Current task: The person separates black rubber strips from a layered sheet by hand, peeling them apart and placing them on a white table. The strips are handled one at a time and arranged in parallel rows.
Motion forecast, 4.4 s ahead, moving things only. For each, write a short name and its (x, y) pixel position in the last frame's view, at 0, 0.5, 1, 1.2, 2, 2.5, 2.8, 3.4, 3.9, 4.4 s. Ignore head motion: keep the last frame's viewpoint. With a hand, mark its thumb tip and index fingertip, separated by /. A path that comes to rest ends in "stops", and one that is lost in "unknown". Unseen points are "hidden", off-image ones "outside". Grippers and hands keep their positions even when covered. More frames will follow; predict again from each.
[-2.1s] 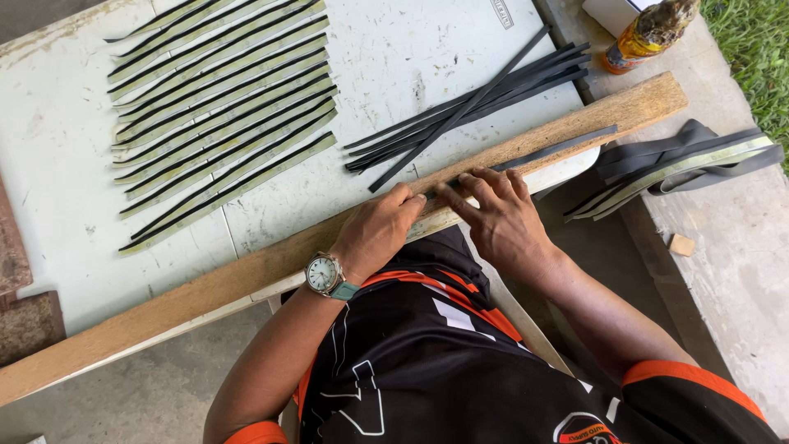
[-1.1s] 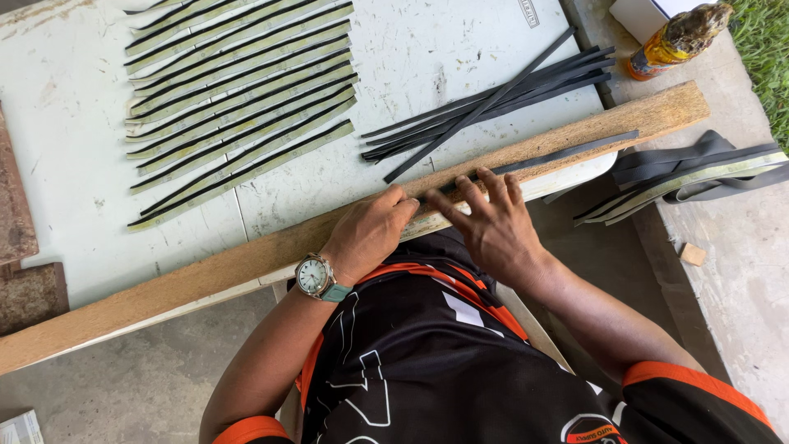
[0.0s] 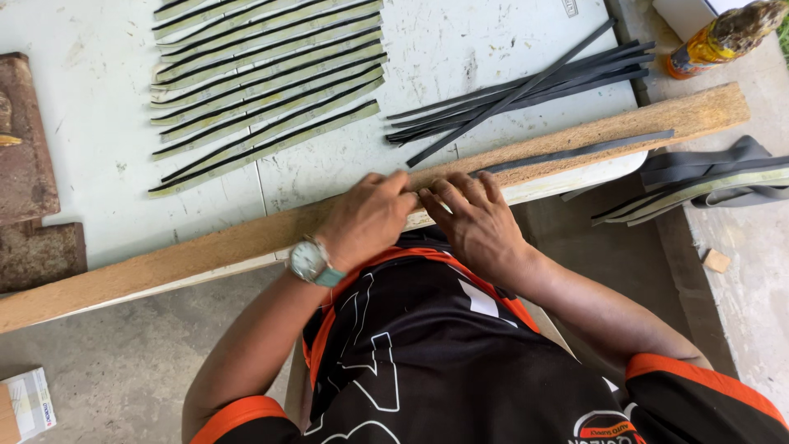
black rubber strip: (540, 159) (535, 169) (545, 162) (540, 163) (549, 155) (538, 159) (537, 159) (532, 165) (535, 172) (523, 128)
left hand: (400, 211)/(393, 215) (369, 220)/(366, 218) (398, 244)/(404, 199) (397, 244)/(404, 198) (395, 245)/(401, 201) (453, 234)/(446, 185) (487, 211)/(501, 157) (411, 234)/(407, 188) (406, 215)/(403, 198) (400, 161)/(396, 164)
right hand: (446, 222)/(424, 190) (452, 228)/(425, 196) (452, 232)/(428, 192) (492, 221)/(475, 173) (654, 179)/(654, 118) (630, 179)/(660, 122) (566, 198)/(576, 146) (640, 161)/(650, 124) (663, 157)/(656, 139) (671, 78)/(664, 76)

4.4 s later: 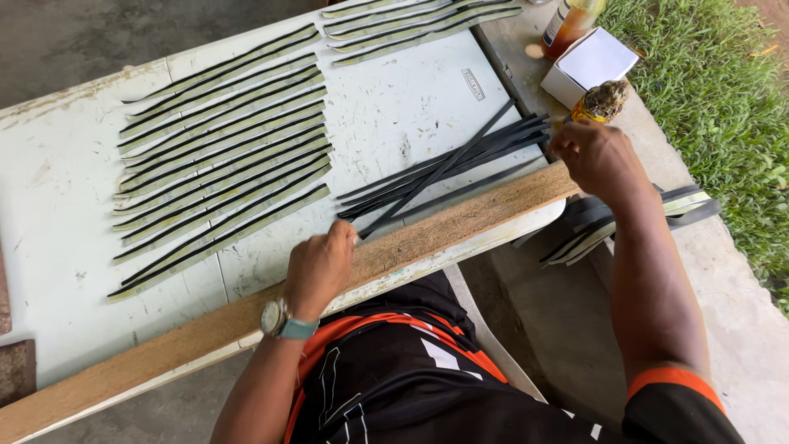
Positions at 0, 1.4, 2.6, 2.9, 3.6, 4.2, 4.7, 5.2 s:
black rubber strip with pale green backing: (425, 37) (418, 36) (388, 291) (394, 288) (387, 295) (345, 271) (337, 272) (338, 253)
left hand: (353, 232)/(350, 235) (344, 276)/(341, 265) (407, 293)/(387, 302) (394, 316)/(367, 331) (322, 335)/(314, 346) (230, 309)/(236, 310) (441, 239)/(437, 220) (435, 237)/(443, 229)
right hand: (559, 143)/(555, 143) (398, 74)/(381, 60) (427, 310)/(409, 243) (454, 283)/(403, 261) (465, 269)/(455, 258) (459, 230)/(452, 217) (461, 220)/(454, 213) (462, 225)/(456, 220)

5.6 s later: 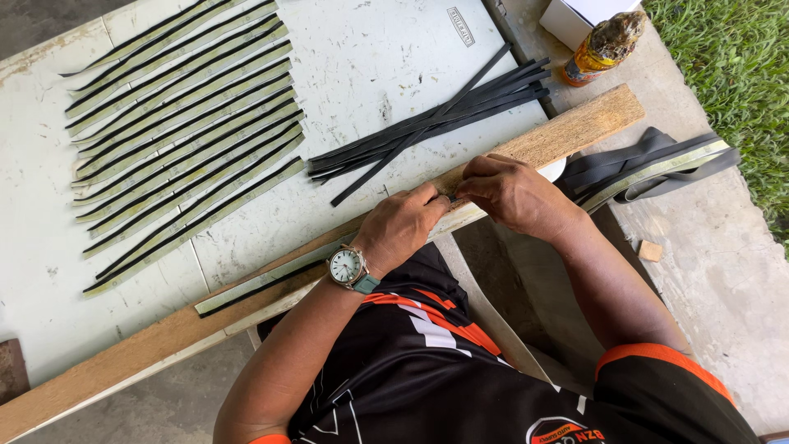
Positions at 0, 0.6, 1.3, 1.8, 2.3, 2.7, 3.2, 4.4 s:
black rubber strip with pale green backing: (320, 258) (310, 267) (312, 266) (303, 269) (340, 255) (343, 253) (343, 252) (365, 248)
left hand: (435, 211)/(446, 199) (424, 211)/(431, 199) (414, 221)/(421, 212) (385, 237)/(399, 226) (381, 249)/(386, 235) (364, 255)/(374, 246) (359, 259)/(370, 245) (336, 274)/(341, 262)
right hand: (466, 202)/(459, 192) (490, 230)/(455, 186) (459, 235)/(433, 202) (461, 242)/(424, 209) (436, 249)/(408, 214) (441, 252)/(399, 223) (416, 262)/(378, 231) (468, 243)/(419, 212)

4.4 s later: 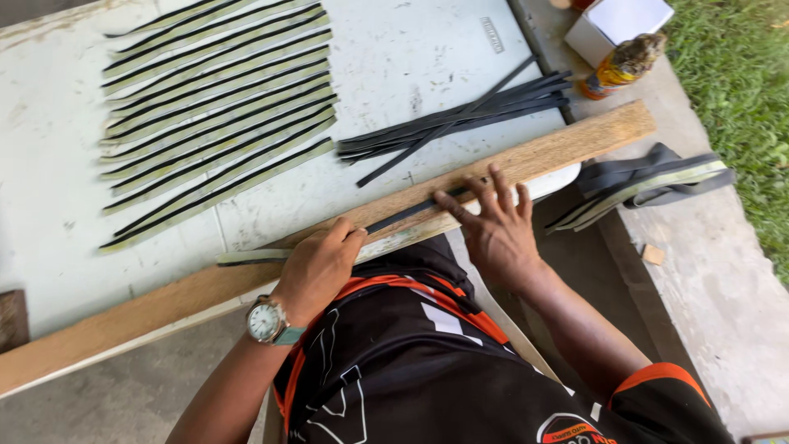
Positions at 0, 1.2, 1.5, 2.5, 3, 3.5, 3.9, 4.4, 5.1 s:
black rubber strip with pale green backing: (380, 224) (471, 184) (459, 183) (445, 192) (444, 191) (460, 183) (466, 185) (465, 180) (506, 184)
left hand: (350, 246)/(355, 235) (461, 192)/(466, 178) (443, 202)/(449, 189) (408, 217)/(416, 208) (406, 215)/(413, 205) (381, 229)/(388, 222) (381, 230)/(388, 227) (384, 225)/(392, 217) (406, 218)/(411, 206)
right hand: (478, 229)/(435, 194) (506, 213)/(482, 177) (500, 212)/(474, 174) (466, 217)/(447, 185) (458, 224)/(429, 194) (448, 234)/(418, 203) (443, 238)/(413, 208) (482, 217)/(450, 178) (619, 152)/(606, 143)

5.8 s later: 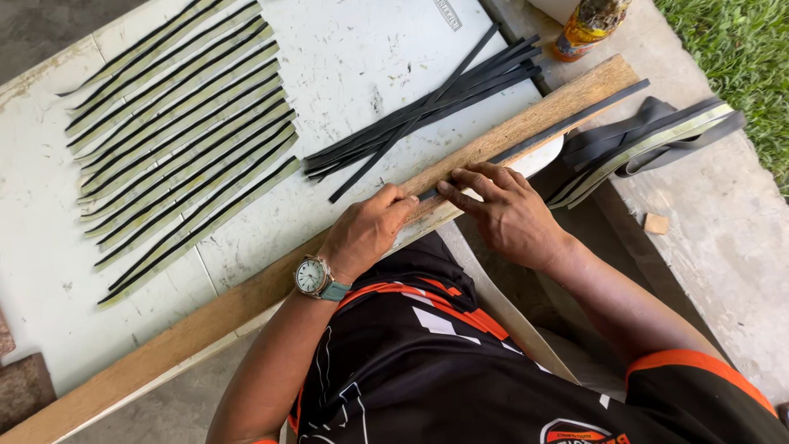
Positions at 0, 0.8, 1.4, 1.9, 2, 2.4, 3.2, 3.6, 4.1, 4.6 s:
black rubber strip with pale green backing: (518, 149) (506, 150) (502, 153) (502, 158) (503, 157) (513, 150) (515, 142) (501, 157) (497, 154) (493, 159)
left hand: (404, 210)/(413, 197) (396, 212)/(401, 204) (373, 223)/(382, 212) (356, 242)/(356, 231) (378, 254)/(372, 216) (377, 259)/(372, 207) (381, 258)/(376, 204) (404, 258)/(384, 217) (402, 246)/(384, 191) (383, 231)/(376, 224)
right hand: (473, 211)/(440, 180) (451, 223)/(417, 196) (441, 224)/(398, 202) (428, 235)/(393, 203) (423, 243)/(390, 203) (421, 233)/(387, 201) (610, 147)/(602, 82) (626, 100)/(623, 89) (622, 96)/(616, 93) (626, 85)/(623, 85)

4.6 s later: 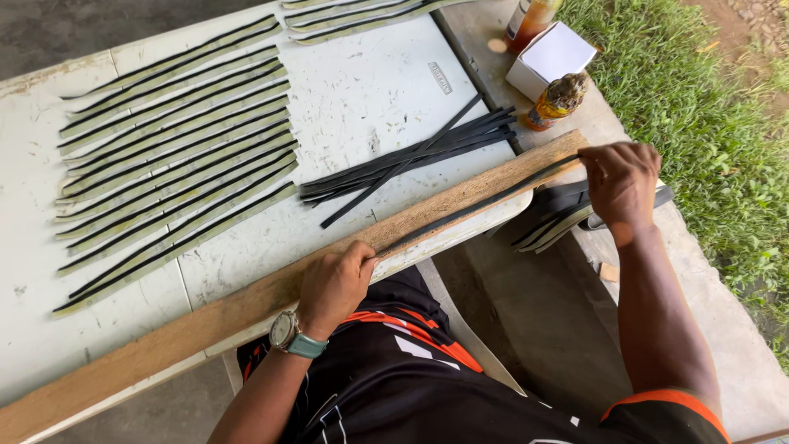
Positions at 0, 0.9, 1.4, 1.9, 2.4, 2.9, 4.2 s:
black rubber strip with pale green backing: (478, 205) (423, 164) hidden hidden hidden hidden hidden
black rubber strip with pale green backing: (376, 22) (376, 22) (376, 22) (376, 22) (376, 22) (273, 3) outside
bundle of black rubber strips: (412, 157) (412, 157) (422, 152) (428, 156) stops
left hand: (377, 260)/(370, 253) (345, 240)/(308, 222) (334, 218)/(312, 207) (343, 259)/(334, 241) (365, 256)/(344, 220) (352, 262)/(349, 230) (389, 298)/(384, 287)
right hand: (585, 156)/(582, 156) (413, 195)/(395, 137) (423, 164)/(413, 146) (398, 114)/(382, 73) (371, 83)/(347, 34) (366, 83)/(359, 75) (415, 289)/(394, 247)

